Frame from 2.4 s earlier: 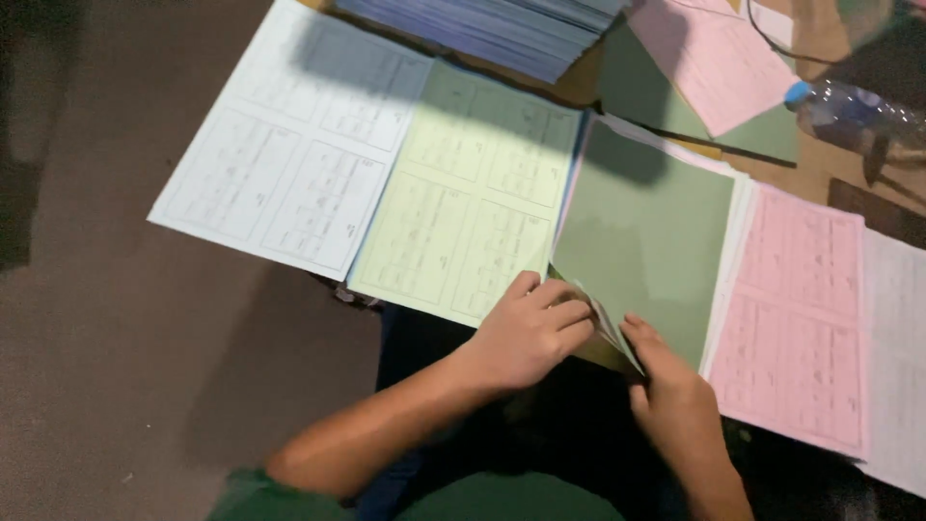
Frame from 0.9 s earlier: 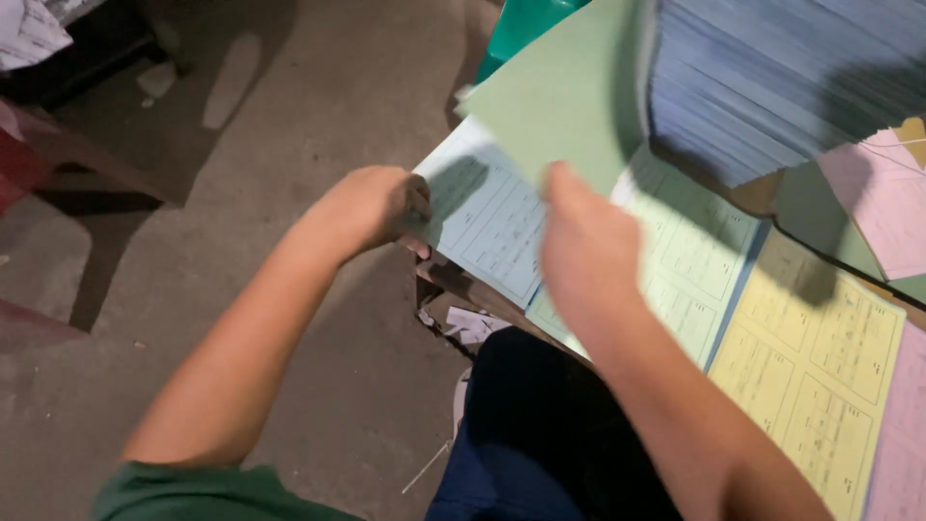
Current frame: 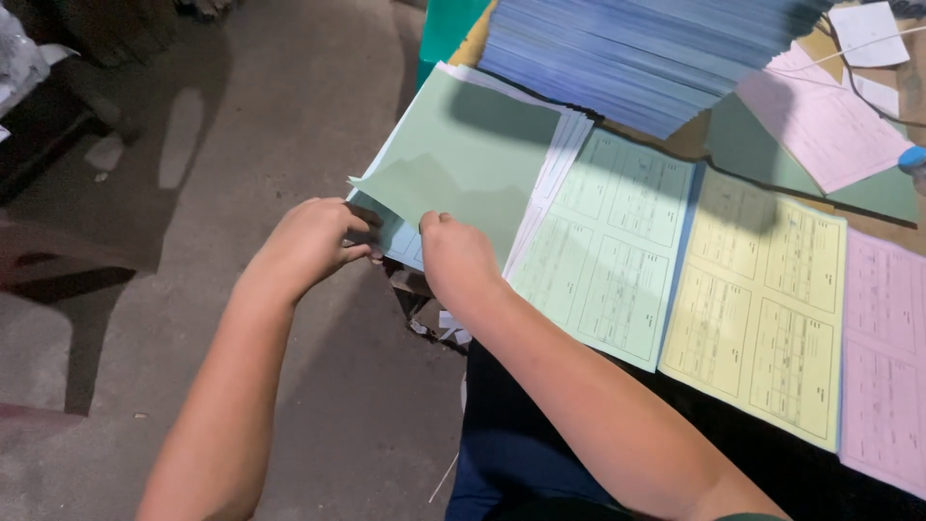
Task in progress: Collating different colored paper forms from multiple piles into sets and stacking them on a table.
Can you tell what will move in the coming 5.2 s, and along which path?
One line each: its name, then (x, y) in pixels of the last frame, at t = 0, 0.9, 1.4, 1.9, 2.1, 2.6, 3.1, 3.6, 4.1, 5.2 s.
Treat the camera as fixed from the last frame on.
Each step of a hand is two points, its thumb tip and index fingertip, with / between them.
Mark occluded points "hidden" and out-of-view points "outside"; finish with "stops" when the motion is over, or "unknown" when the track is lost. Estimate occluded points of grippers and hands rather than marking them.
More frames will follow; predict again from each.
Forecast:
bundle of forms with green cover: (466, 174) (489, 147) outside outside outside outside outside outside outside (754, 282)
left hand: (373, 253)/(370, 240) (426, 234)/(454, 227) (910, 459)/outside outside outside outside outside (848, 463)/(841, 456) outside (688, 387)/(667, 377)
right hand: (439, 248)/(438, 248) (517, 189)/(511, 203) outside outside outside outside outside outside outside (765, 405)/(743, 361)

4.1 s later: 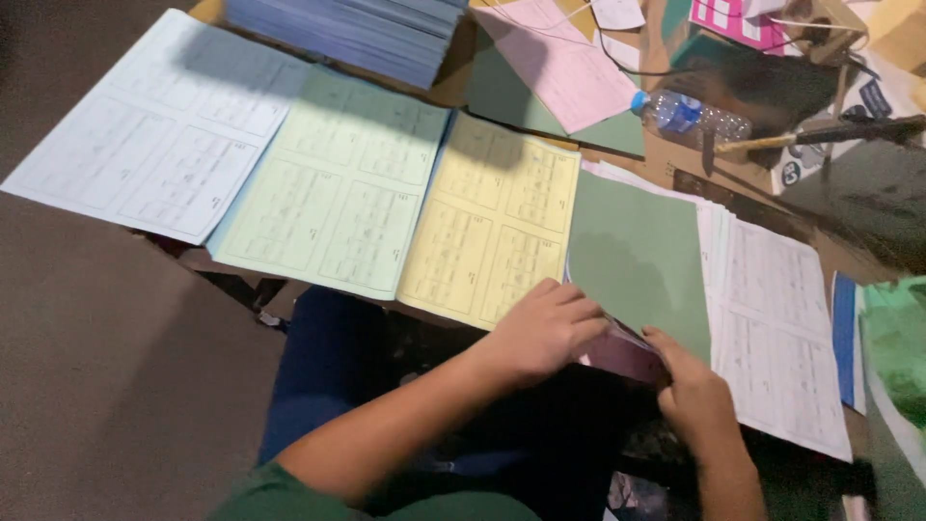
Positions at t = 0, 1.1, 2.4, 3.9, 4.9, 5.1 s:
bundle of forms with green cover: (641, 263) (476, 207) (321, 173) (312, 177) (155, 100) (148, 104)
left hand: (594, 332)/(597, 325) (431, 313)/(411, 306) (274, 276)/(255, 268) (262, 262)/(254, 267) (55, 211)/(55, 191) (59, 206)/(48, 211)
right hand: (673, 388)/(646, 330) (498, 319)/(481, 283) (346, 263)/(336, 260) (313, 288)/(328, 257) (173, 201)/(152, 198) (153, 208)/(148, 208)

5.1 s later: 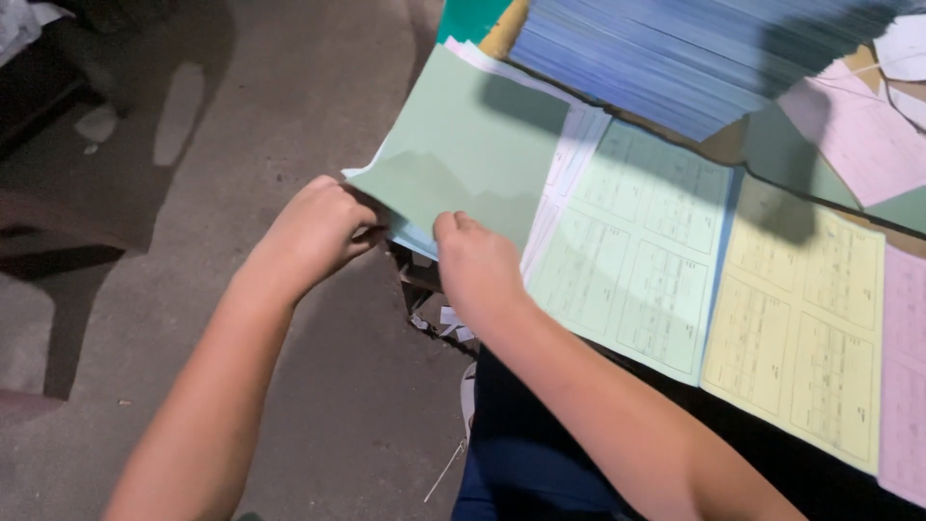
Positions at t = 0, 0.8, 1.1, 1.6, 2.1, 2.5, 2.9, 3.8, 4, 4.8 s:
bundle of forms with green cover: (470, 148) outside outside outside outside outside outside outside outside outside
left hand: (379, 236)/(372, 240) (925, 461)/outside outside outside outside outside outside outside (900, 478)/(890, 461) outside/(918, 482)
right hand: (449, 245)/(448, 246) outside outside outside outside outside outside outside outside outside

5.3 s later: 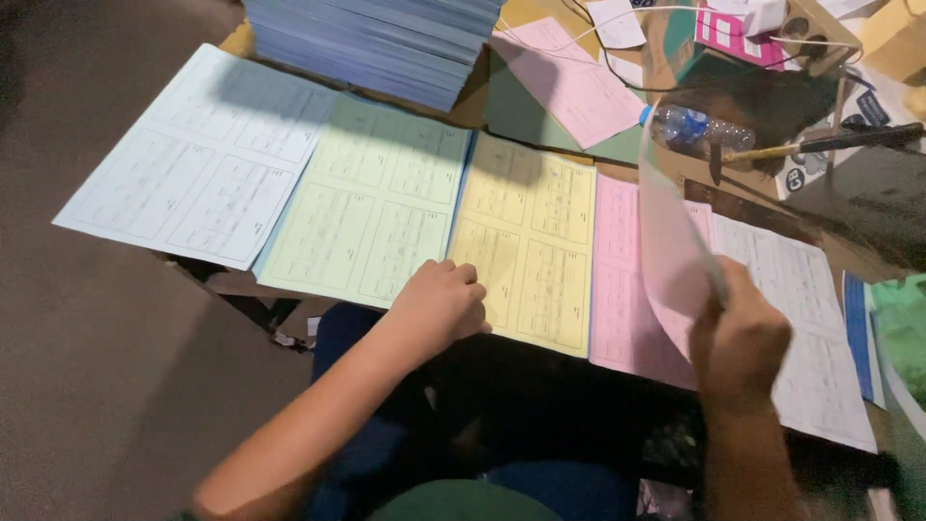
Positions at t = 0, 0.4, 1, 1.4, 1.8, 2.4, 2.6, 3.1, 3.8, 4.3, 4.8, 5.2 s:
bundle of forms with green cover: (677, 232) (507, 225) (534, 189) (352, 187) (356, 187) (195, 128) (196, 139) (188, 140) (415, 147) outside (807, 317) (814, 333)
left hand: (488, 330)/(470, 307) (452, 310)/(450, 324) (355, 283)/(341, 268) (303, 289)/(296, 290) (253, 227)/(255, 237) (120, 246)/(114, 225) (127, 238)/(117, 229) (126, 236)/(116, 235) (293, 291)/(303, 280) (784, 408)/(774, 397) (751, 419)/(745, 405) (762, 427)/(756, 417)
right hand: (701, 287)/(704, 265) (534, 320)/(511, 294) (570, 230)/(573, 243) (376, 263)/(374, 257) (397, 263)/(401, 241) (225, 206)/(207, 193) (221, 226)/(204, 219) (182, 244)/(200, 231) (592, 210)/(594, 198) outside (861, 445)/(811, 391) (847, 444)/(806, 393)

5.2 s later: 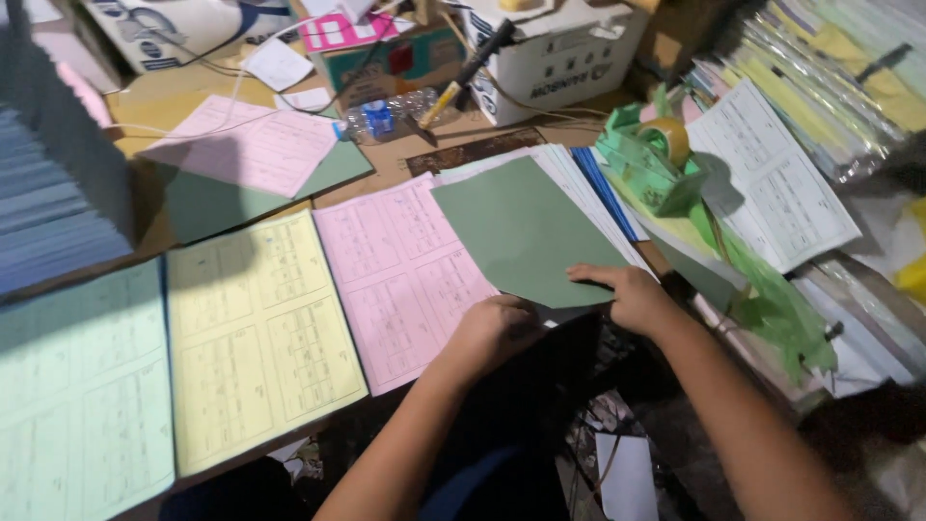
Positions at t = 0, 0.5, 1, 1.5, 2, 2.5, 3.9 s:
left hand: (541, 337)/(535, 332) (540, 337)/(538, 315) (541, 339)/(532, 323) (549, 327)/(549, 316) (540, 319)/(535, 312) (540, 335)/(540, 321) (429, 393)/(417, 333)
right hand: (614, 299)/(567, 280) (608, 303)/(571, 278) (606, 289)/(597, 264) (617, 291)/(602, 263) (579, 311)/(571, 276) (597, 312)/(568, 279) (604, 276)/(582, 275)

